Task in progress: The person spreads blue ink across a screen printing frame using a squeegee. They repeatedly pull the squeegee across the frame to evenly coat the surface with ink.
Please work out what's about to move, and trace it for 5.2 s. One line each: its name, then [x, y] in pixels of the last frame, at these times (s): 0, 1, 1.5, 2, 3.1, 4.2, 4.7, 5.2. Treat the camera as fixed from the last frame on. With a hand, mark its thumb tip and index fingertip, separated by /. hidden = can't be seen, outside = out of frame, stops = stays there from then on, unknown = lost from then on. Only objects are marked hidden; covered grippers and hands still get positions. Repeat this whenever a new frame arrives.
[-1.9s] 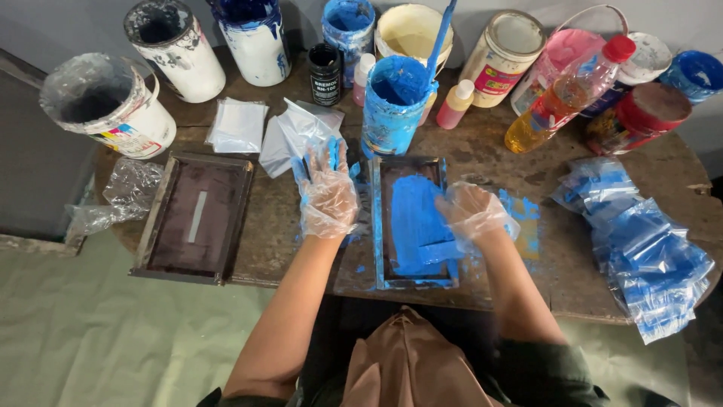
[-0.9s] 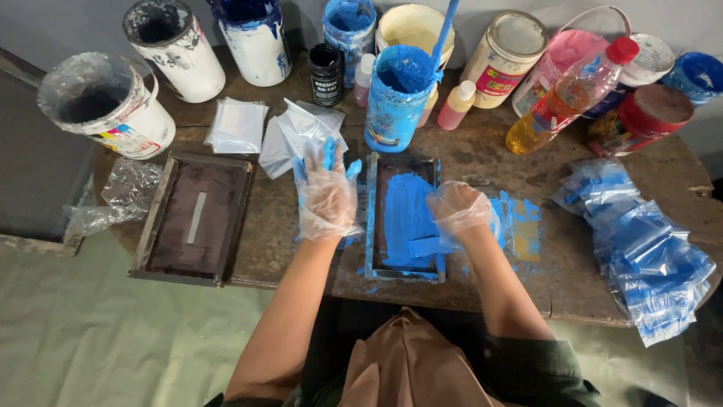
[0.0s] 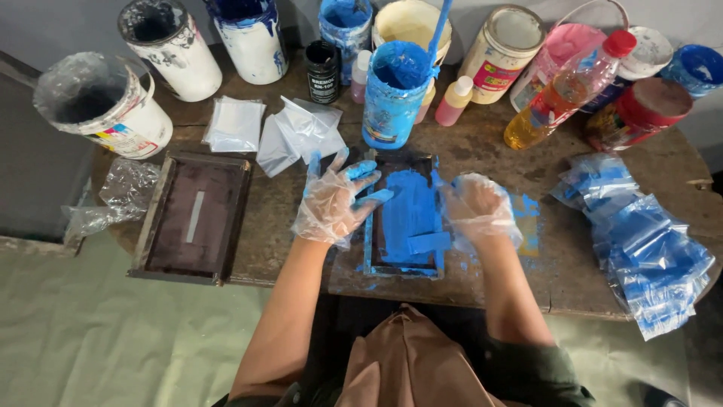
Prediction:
small blue squeegee: [429, 242] [423, 179] [422, 239] [427, 199] [411, 220] [412, 244] [414, 189] [411, 250]
right hand: [438, 192]/[457, 204] [435, 189]/[433, 178] [431, 241]/[427, 229] [414, 224]/[418, 205] [410, 223]/[416, 207] [414, 253]/[422, 241] [404, 197]/[410, 188] [421, 255]/[414, 235]

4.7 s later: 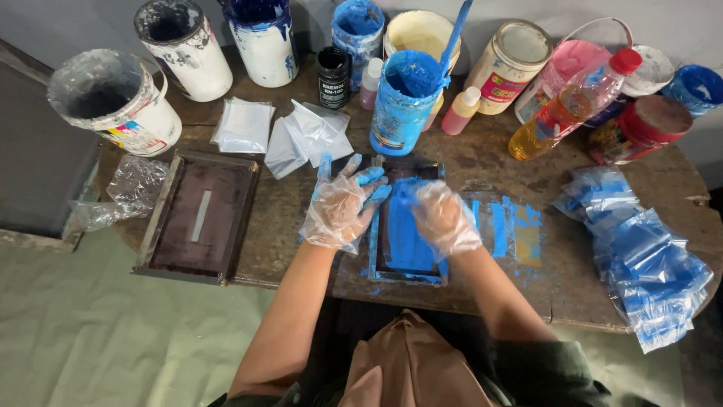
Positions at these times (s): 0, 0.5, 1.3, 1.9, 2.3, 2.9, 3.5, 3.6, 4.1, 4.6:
small blue squeegee: [416, 191] [412, 251] [412, 202] [409, 252] [414, 190] [409, 253] [410, 202] [409, 214] [410, 263] [422, 188]
right hand: [405, 199]/[412, 190] [422, 256]/[416, 237] [399, 211]/[397, 192] [413, 260]/[413, 240] [403, 205]/[405, 185] [410, 261]/[413, 245] [408, 212]/[409, 203] [409, 218]/[410, 211] [422, 257]/[427, 247] [407, 187]/[413, 174]

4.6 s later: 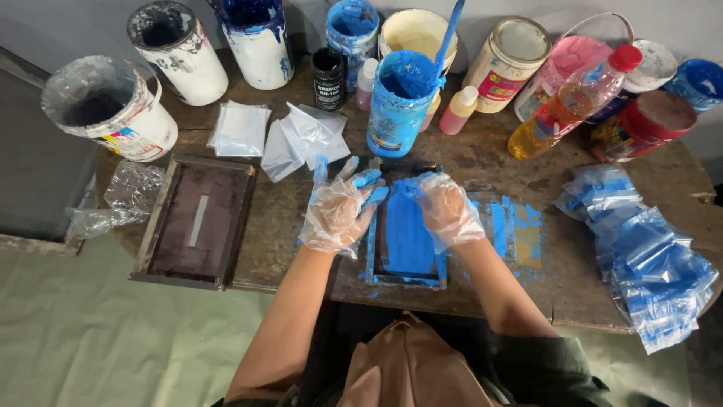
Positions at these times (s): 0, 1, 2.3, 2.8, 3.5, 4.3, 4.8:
small blue squeegee: [419, 187] [414, 191] [407, 207] [425, 231] [415, 247] [437, 247] [432, 261]
right hand: [404, 186]/[411, 173] [409, 202]/[420, 188] [405, 217]/[414, 204] [432, 250]/[436, 233] [412, 271]/[410, 250] [423, 245]/[445, 221] [428, 262]/[444, 253]

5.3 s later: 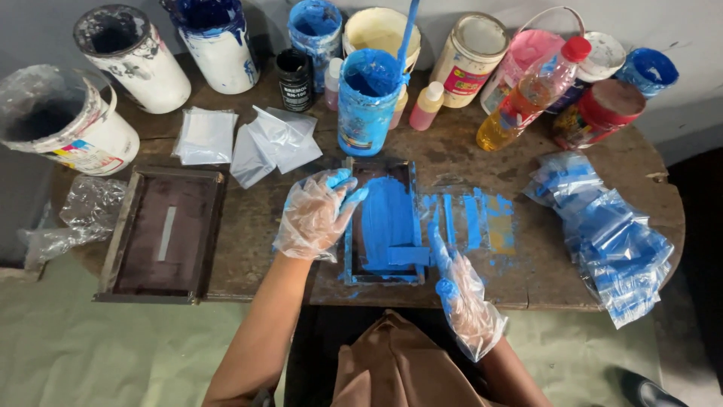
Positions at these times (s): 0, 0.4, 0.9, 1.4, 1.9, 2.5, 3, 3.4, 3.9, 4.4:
screen printing frame with blue ink: [383, 222] [383, 222] [383, 223] [382, 225] [380, 223] [334, 223] [325, 229] [344, 228] [350, 226] [351, 225]
left hand: [357, 200]/[353, 185] [358, 208]/[341, 176] [363, 207]/[339, 179] [359, 203]/[338, 180] [355, 195]/[336, 183] [306, 199]/[290, 186] [301, 200]/[283, 188] [323, 200]/[305, 184] [330, 196]/[312, 183] [331, 196]/[314, 183]
right hand: [449, 260]/[437, 242] [458, 240]/[455, 248] [551, 186]/[539, 154] [509, 184]/[517, 160] [494, 184]/[508, 159] [489, 185]/[505, 161] [509, 185]/[514, 164] [499, 186]/[505, 164] stops

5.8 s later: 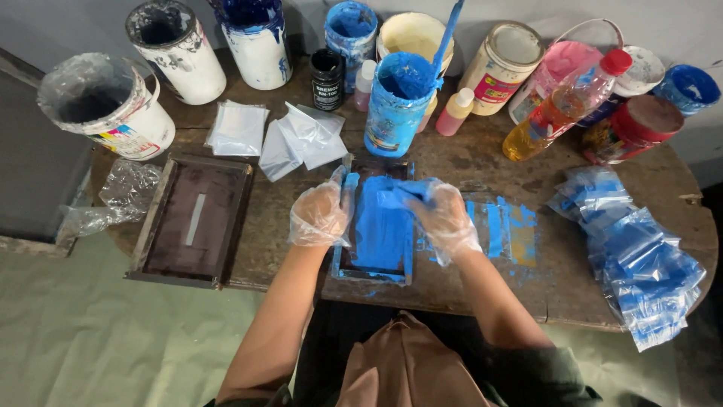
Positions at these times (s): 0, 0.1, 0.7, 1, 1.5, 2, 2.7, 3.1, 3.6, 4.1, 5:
small blue squeegee: [407, 191] [398, 185] [381, 187] [381, 189] [379, 246] [388, 197] [389, 246] [384, 189] [382, 259] [382, 189] [381, 251]
left hand: [350, 189]/[342, 174] [350, 188]/[342, 174] [349, 188]/[342, 178] [347, 189]/[342, 179] [352, 190]/[343, 177] [345, 189]/[346, 167] [358, 193]/[356, 186] stops
right hand: [390, 207]/[405, 204] [385, 196]/[405, 198] [377, 198]/[387, 190] [385, 196]/[389, 195] [375, 256]/[385, 241] [385, 216]/[387, 204] [376, 257]/[379, 240] [384, 204]/[390, 192] [379, 276]/[377, 259] [381, 201]/[390, 184] [382, 252]/[378, 243]

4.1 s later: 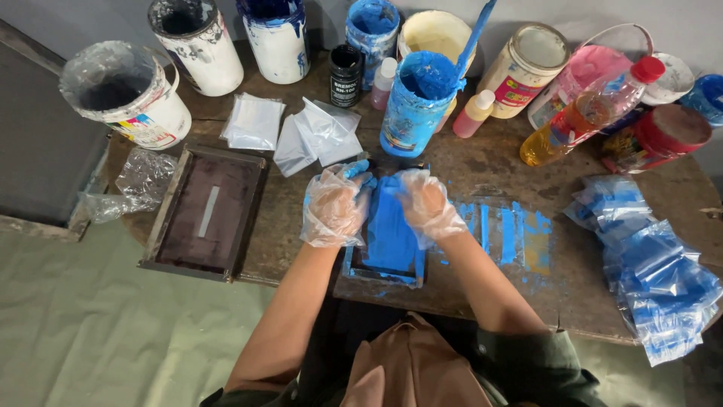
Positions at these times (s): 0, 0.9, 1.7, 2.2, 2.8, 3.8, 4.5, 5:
small blue squeegee: [398, 185] [396, 248] [394, 250] [406, 183] [401, 245] [397, 256] [398, 207] [400, 235]
right hand: [392, 198]/[402, 182] [391, 250]/[388, 241] [404, 254]/[407, 242] [414, 193]/[410, 183] [415, 266]/[411, 256] [401, 262]/[397, 247] [388, 215]/[388, 207] [403, 238]/[403, 217]

